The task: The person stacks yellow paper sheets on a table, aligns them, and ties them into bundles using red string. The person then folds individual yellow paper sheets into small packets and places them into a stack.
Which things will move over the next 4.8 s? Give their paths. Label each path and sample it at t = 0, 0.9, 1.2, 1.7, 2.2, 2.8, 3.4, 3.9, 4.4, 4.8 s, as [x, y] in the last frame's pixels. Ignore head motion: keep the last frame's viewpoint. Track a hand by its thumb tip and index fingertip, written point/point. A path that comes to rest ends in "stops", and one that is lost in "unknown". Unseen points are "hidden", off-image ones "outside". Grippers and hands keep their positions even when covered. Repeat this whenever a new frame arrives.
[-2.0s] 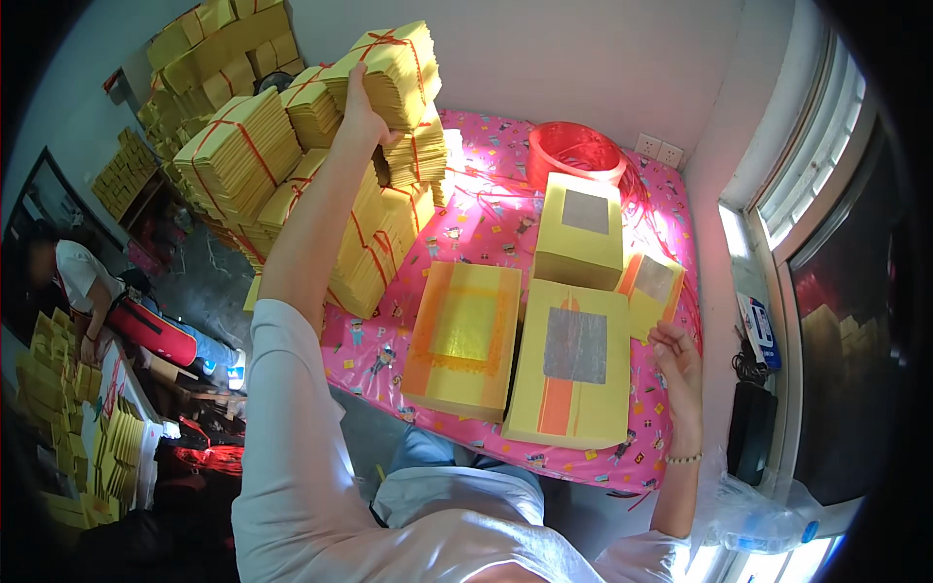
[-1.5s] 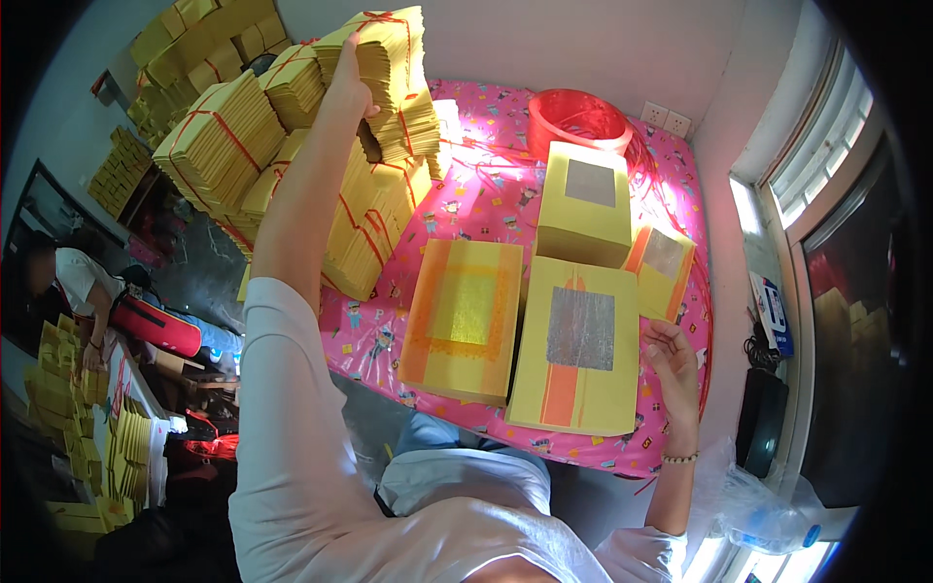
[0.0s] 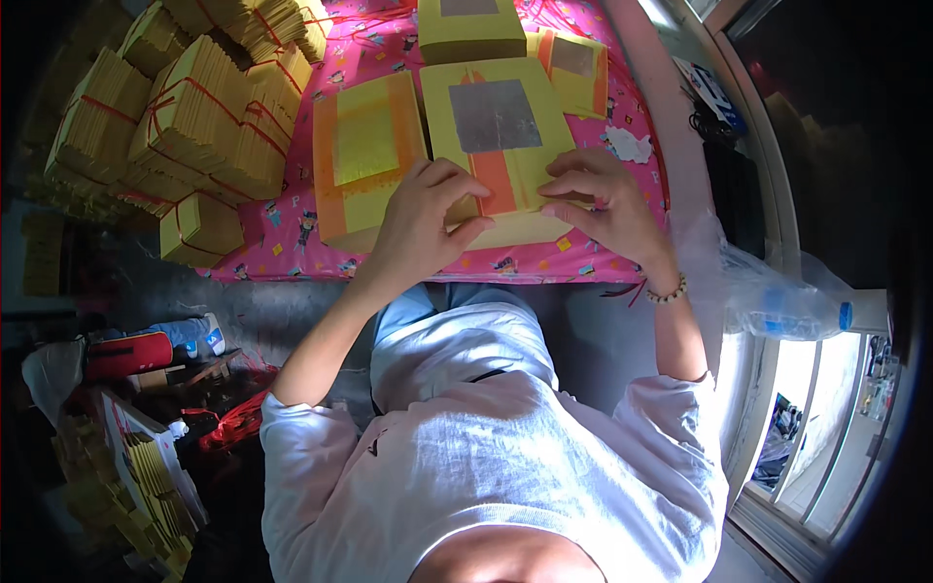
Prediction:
thin bunch of yellow paper sheets with silver squares: [499, 134] [498, 135] [499, 133] [498, 100] [485, 83] [526, 115] [516, 97] [530, 106] stops
left hand: [484, 224]/[483, 195] [486, 226]/[483, 196] [492, 228]/[486, 186] [475, 149]/[489, 126] [407, 120]/[401, 95] [479, 114]/[484, 82] [489, 104]/[470, 72] [508, 99]/[506, 72] [504, 82]/[505, 71] [506, 87]/[508, 70]
right hand: [553, 213]/[554, 191] [550, 201]/[550, 194] [549, 199]/[555, 193] [581, 110]/[583, 76] [601, 62]/[570, 52] [549, 48]/[511, 47] [600, 78]/[548, 67] [544, 112]/[548, 75] [551, 99]/[538, 87] [548, 109]/[541, 83]

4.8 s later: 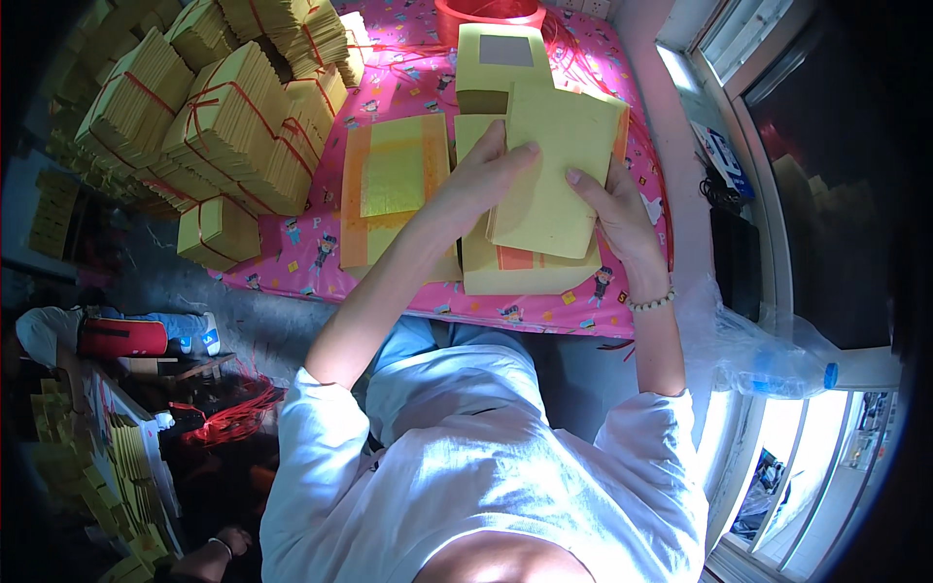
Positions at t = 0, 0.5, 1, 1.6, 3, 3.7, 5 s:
thin bunch of yellow paper sheets with silver squares: [554, 171] [560, 171] [549, 172] [572, 184] [588, 212] [598, 226] [617, 245]
left hand: [535, 147]/[538, 129] [533, 152]/[535, 142] [531, 141]/[537, 133] [533, 180]/[532, 160] [550, 170]/[556, 152] [563, 184]/[568, 173] [504, 276]/[513, 240]
right hand: [570, 171]/[566, 144] [571, 181]/[577, 145] [565, 166]/[562, 148] [590, 197]/[584, 171] [599, 230]/[588, 218] [627, 235]/[614, 224] [638, 257]/[652, 247]

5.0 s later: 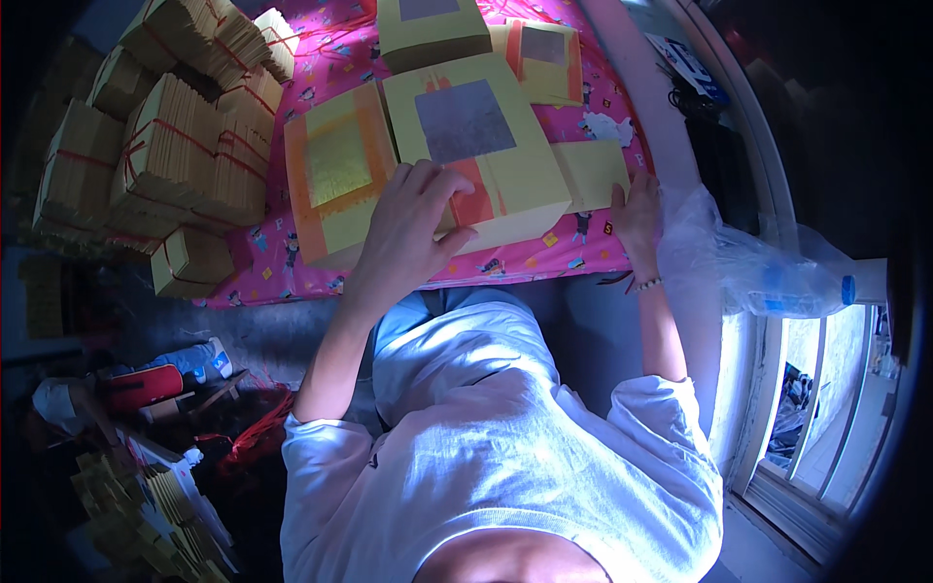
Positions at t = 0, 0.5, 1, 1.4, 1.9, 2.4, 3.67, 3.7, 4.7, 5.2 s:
thin bunch of yellow paper sheets with silver squares: [590, 173] [591, 224] stops
thin bunch of yellow paper sheets with silver squares: [469, 138] [469, 138] [466, 141] [465, 138] [454, 92] [488, 95] [500, 100] [500, 101] [507, 106] [520, 154]
left hand: [467, 233]/[466, 193] [468, 229]/[461, 201] [471, 214]/[456, 206] [471, 213]/[459, 207] [428, 137]/[424, 113] [446, 129]/[422, 84] [484, 85]/[473, 65] [485, 85]/[474, 65] [479, 118]/[465, 74] [500, 152]/[495, 102]
right hand: [617, 183]/[630, 170] [534, 216]/[533, 188] [537, 209]/[531, 194] [536, 203]/[535, 192] [538, 97]/[577, 43] [478, 149]/[476, 78] [500, 73]/[504, 61] [501, 72]/[505, 61] [515, 112]/[514, 80] [563, 111]/[547, 109]

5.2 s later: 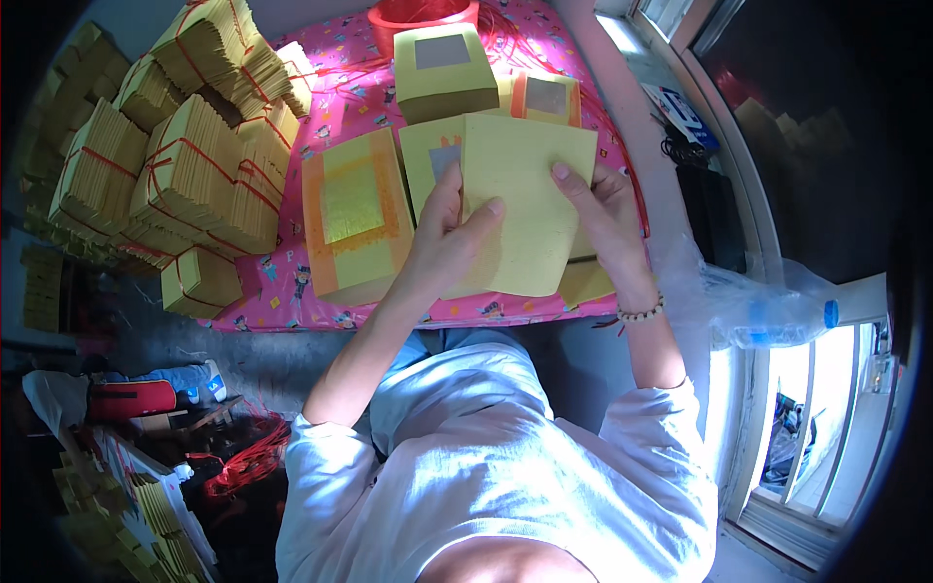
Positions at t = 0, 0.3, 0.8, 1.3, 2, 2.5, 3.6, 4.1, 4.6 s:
thin bunch of yellow paper sheets with silver squares: [522, 204] [524, 221] [538, 220] [538, 207] [565, 256] [600, 275] [597, 216] [585, 220] [584, 221]
left hand: [504, 202]/[501, 156] [507, 213]/[506, 165] [521, 205]/[523, 172] [517, 201]/[517, 166] [528, 243]/[529, 210] [558, 263]/[565, 223] [575, 306]/[574, 258] stops
right hand: [561, 165]/[548, 162] [576, 171]/[557, 172] [566, 224]/[555, 220] [554, 270]/[542, 260] [588, 265]/[583, 272] [641, 256]/[622, 251] [623, 245]/[619, 234] [608, 243]/[616, 240] [607, 242]/[623, 222]

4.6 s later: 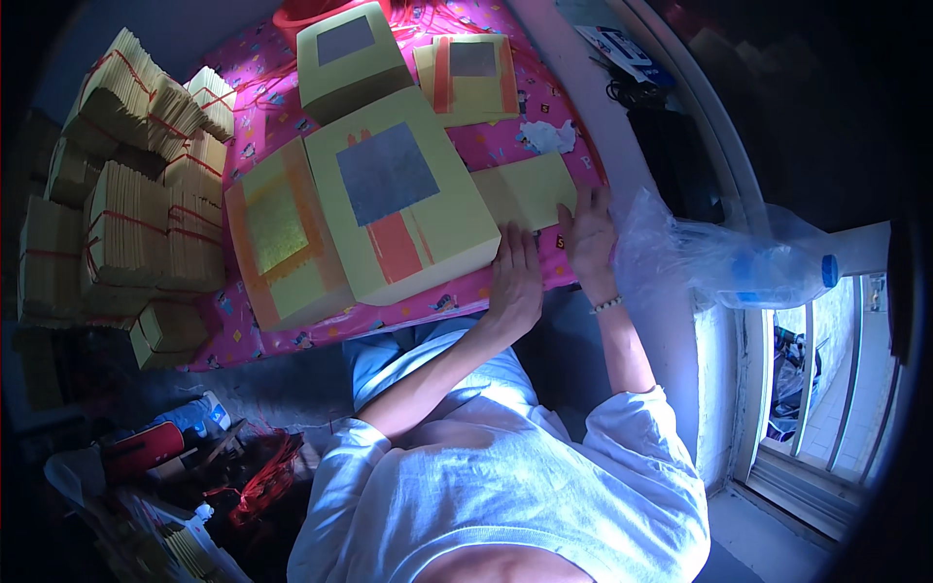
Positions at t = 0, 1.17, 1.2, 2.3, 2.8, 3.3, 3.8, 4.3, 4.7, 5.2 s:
thin bunch of yellow paper sheets with silver squares: [526, 194] [480, 189] stops
thin bunch of yellow paper sheets with silver squares: [397, 189] [397, 189] [397, 189] [393, 188] [371, 145] [415, 152] [419, 152] [425, 149] [426, 157] [443, 170]
left hand: [531, 284]/[526, 234] [405, 283]/[397, 262] [402, 283]/[395, 262] [411, 281]/[392, 247] [340, 210]/[333, 188] [359, 192]/[333, 141] [380, 164]/[373, 127] [394, 148]/[394, 124] [393, 151]/[391, 125] [399, 189]/[386, 154]
right hand: [563, 206]/[578, 183] [480, 250]/[471, 229] [481, 249]/[470, 231] [467, 238]/[470, 224] [435, 175]/[455, 91] [413, 217]/[402, 151] [412, 161]/[414, 114] [428, 138]/[421, 128] [428, 157]/[425, 125] [445, 195]/[440, 150]

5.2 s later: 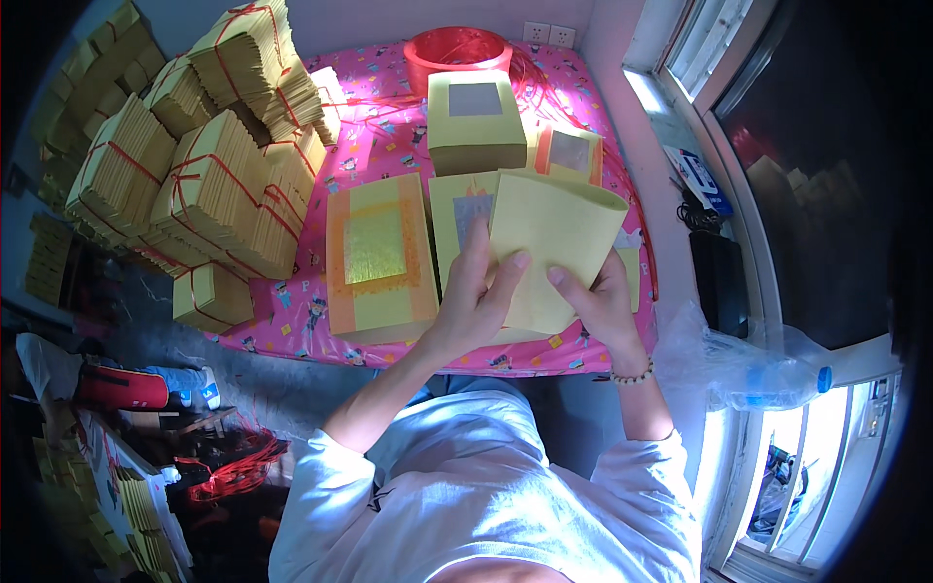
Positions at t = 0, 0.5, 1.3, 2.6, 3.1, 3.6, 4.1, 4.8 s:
thin bunch of yellow paper sheets with silver squares: [548, 248] [540, 266] [533, 276] [584, 283] [638, 274] [592, 280] stops
left hand: [524, 254]/[517, 222] [518, 264]/[513, 228] [526, 260]/[527, 216] [569, 265]/[568, 233] [613, 251]/[612, 214] [577, 390]/[597, 358] [566, 361]/[583, 319] [568, 366]/[577, 319]
right hand: [554, 270]/[557, 233] [558, 268]/[552, 250] [568, 276]/[556, 275] [620, 297]/[606, 290] [662, 293]/[653, 287] [608, 294]/[610, 287] [607, 297]/[608, 294] [617, 303]/[635, 292]

